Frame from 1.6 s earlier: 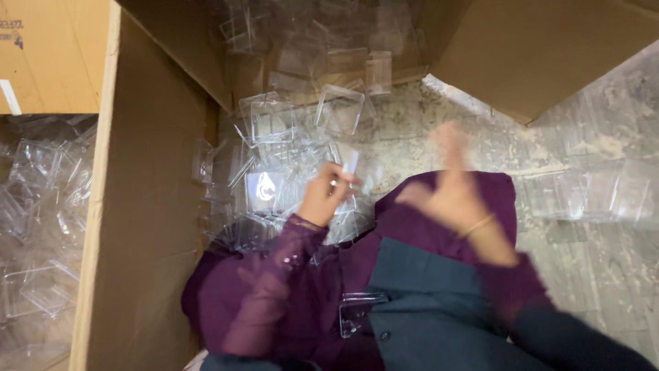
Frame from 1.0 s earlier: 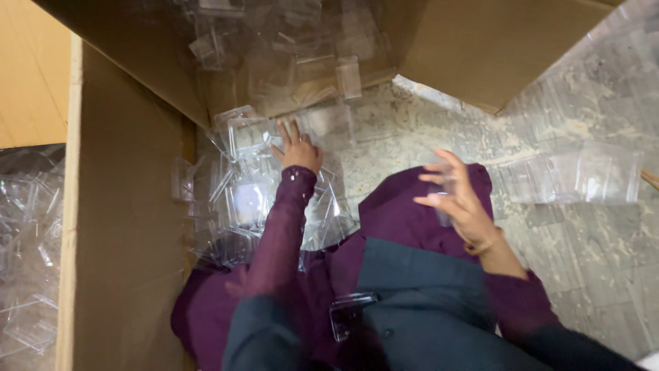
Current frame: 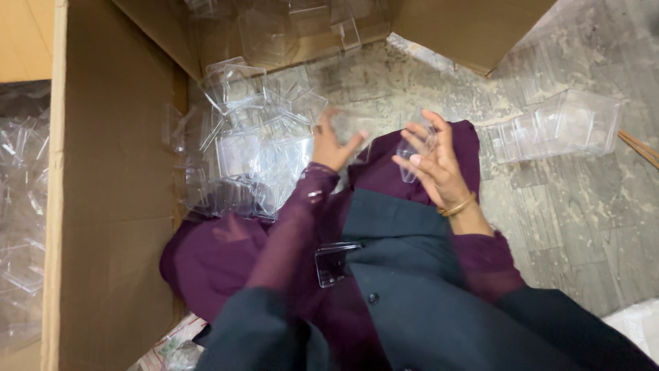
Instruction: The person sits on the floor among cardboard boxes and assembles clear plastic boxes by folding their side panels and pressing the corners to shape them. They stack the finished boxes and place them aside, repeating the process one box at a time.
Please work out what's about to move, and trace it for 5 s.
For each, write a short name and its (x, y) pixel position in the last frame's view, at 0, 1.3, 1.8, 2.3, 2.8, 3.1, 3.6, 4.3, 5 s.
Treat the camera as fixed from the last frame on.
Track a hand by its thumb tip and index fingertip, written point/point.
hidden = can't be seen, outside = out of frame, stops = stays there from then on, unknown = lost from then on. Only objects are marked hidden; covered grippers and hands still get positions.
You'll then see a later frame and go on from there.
clear plastic box lid: (414, 153) (469, 147) (435, 163) (419, 177) (376, 176) (364, 178) (370, 181) (389, 184) (625, 122)
clear plastic box half: (348, 142) (340, 107) (420, 162) (406, 176) (366, 176) (353, 180) (359, 181) (378, 184) (618, 124)
left hand: (363, 134)/(337, 112) (354, 127)/(342, 101) (419, 152)/(423, 116) (395, 151)/(405, 129) (338, 155)/(357, 137) (315, 160)/(345, 143) (318, 160)/(353, 146) (344, 155)/(381, 145) (387, 164)/(401, 158)
right hand: (413, 159)/(427, 111) (457, 170)/(518, 114) (440, 176)/(455, 125) (424, 185)/(431, 135) (510, 144)/(562, 97) (556, 134)/(641, 100) (562, 148)/(618, 107) (547, 142)/(639, 94) (596, 147)/(650, 104)

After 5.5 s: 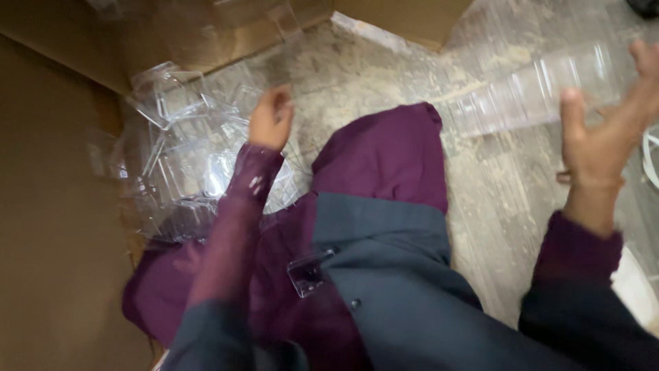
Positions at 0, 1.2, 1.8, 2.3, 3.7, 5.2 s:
clear plastic box: hidden (293, 173) (328, 172) (337, 179) (608, 75) hidden
clear plastic box: hidden hidden hidden hidden (237, 107) (308, 188)
left hand: (292, 103)/(287, 89) (251, 166)/(273, 146) (300, 153)/(329, 139) (311, 158)/(341, 144) (271, 122)/(240, 94) (269, 164)/(303, 157)
right hand: (562, 105)/(623, 58) (314, 184)/(320, 162) (344, 217)/(335, 127) (355, 228)/(344, 137) (575, 109)/(632, 66) (341, 221)/(324, 153)

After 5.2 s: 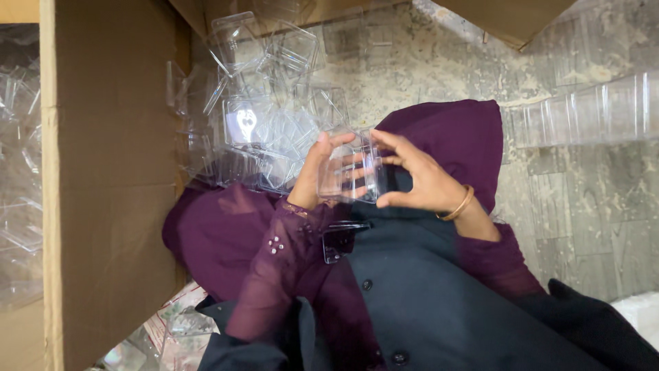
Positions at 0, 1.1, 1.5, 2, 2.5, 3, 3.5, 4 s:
stack of clear plastic boxes: (582, 115) (582, 115) (582, 115) (582, 115) (582, 115) (650, 114) outside outside
clear plastic box: (350, 167) (360, 165) (373, 167) outside outside outside hidden hidden
left hand: (320, 135)/(350, 137) (341, 134)/(371, 134) (353, 134)/(386, 139) (371, 150)/(380, 148) (360, 161)/(368, 157) (354, 170)/(361, 167) (352, 182)/(361, 181) (353, 196)/(362, 194)
right hand: (379, 205)/(377, 135) (378, 209)/(377, 123) (379, 211)/(388, 125) outside outside (501, 151)/(556, 141) (520, 103)/(583, 95) (531, 91)/(595, 75)

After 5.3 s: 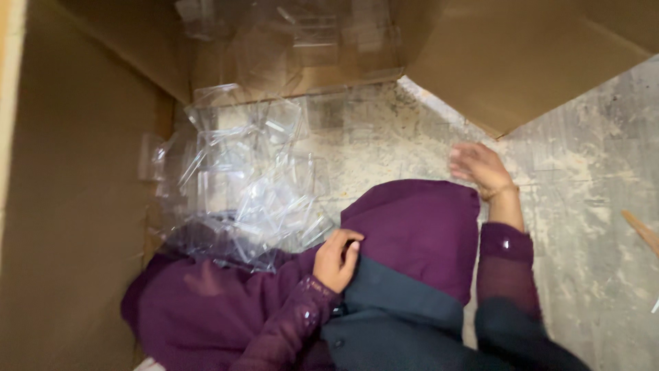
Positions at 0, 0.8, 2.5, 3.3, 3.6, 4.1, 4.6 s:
clear plastic box half: hidden (281, 215) (319, 271) (221, 279) (242, 295) (246, 297) (254, 293)
clear plastic box lid: hidden hidden hidden (273, 218) (259, 264) (270, 288) (276, 285)
left hand: (354, 241)/(359, 237) (266, 206)/(263, 191) (315, 245)/(326, 222) (222, 236)/(240, 202) (257, 238)/(271, 200) (280, 226)/(296, 196) (293, 229)/(300, 199)
right hand: (456, 155)/(455, 148) (315, 175)/(306, 173) (194, 348)/(152, 307) (320, 192)/(316, 173) (307, 250)/(305, 216) (317, 281)/(294, 192) (323, 289)/(295, 200)

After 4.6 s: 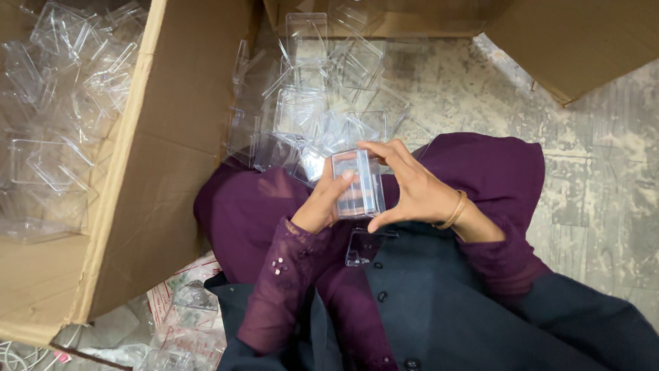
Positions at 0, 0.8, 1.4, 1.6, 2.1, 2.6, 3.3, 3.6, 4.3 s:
clear plastic box half: (352, 183) (541, 158) (562, 145) stops
clear plastic box lid: (372, 181) (544, 156) (565, 144) stops
clear plastic box lid: hidden hidden (405, 126) (420, 121) (498, 106) (507, 144) (503, 138) (499, 149) (504, 142)
clear plastic box half: hidden hidden hidden hidden (414, 85) (462, 153) (427, 136) (445, 148) (481, 139)
left hand: (348, 173)/(354, 150) (365, 128)/(360, 103) (388, 128)/(391, 123) (396, 113)/(398, 107) (386, 114)/(396, 85) (408, 142)/(407, 109) (388, 104)/(404, 109) (399, 104)/(419, 122) (422, 113)/(437, 126)
right hand: (369, 231)/(360, 141) (529, 167)/(579, 140) (424, 165)/(447, 107) (403, 147)/(421, 107) (479, 122)/(500, 101) (469, 161)/(459, 122) (476, 154)/(478, 120) (425, 189)/(470, 111) (429, 193)/(474, 112)

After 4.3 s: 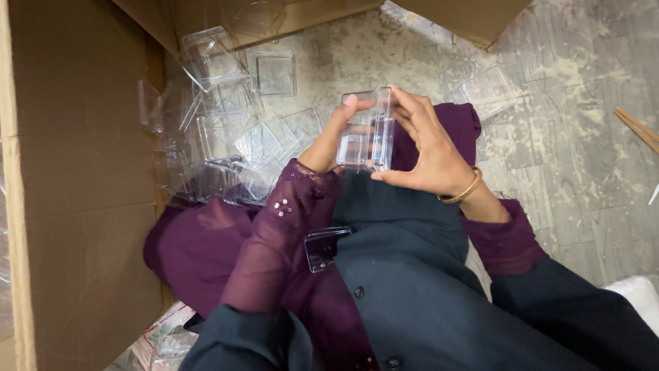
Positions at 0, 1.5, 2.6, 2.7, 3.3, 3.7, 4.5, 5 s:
clear plastic box lid: (381, 129) (500, 92) stops
clear plastic box half: (360, 132) (494, 95) stops
clear plastic box half: (211, 56) (205, 67) (276, 96) (292, 105) (299, 137) (314, 154) (297, 162) (304, 161)
clear plastic box lid: hidden hidden (344, 112) (349, 109) (357, 108) (329, 150) (314, 157) (326, 155)
left hand: (347, 99)/(372, 105) (229, 83)/(199, 61) (283, 100)/(274, 69) (290, 104)/(285, 78) (276, 122)/(276, 109) (290, 133)/(302, 124) (264, 141)/(292, 122) (282, 135)/(307, 122)
right hand: (377, 177)/(393, 86) (481, 118)/(524, 76) (360, 148)/(360, 112) (355, 144)/(357, 106) (376, 94)/(371, 86) (331, 122)/(324, 120) (326, 195)/(312, 134) (331, 200)/(308, 117)

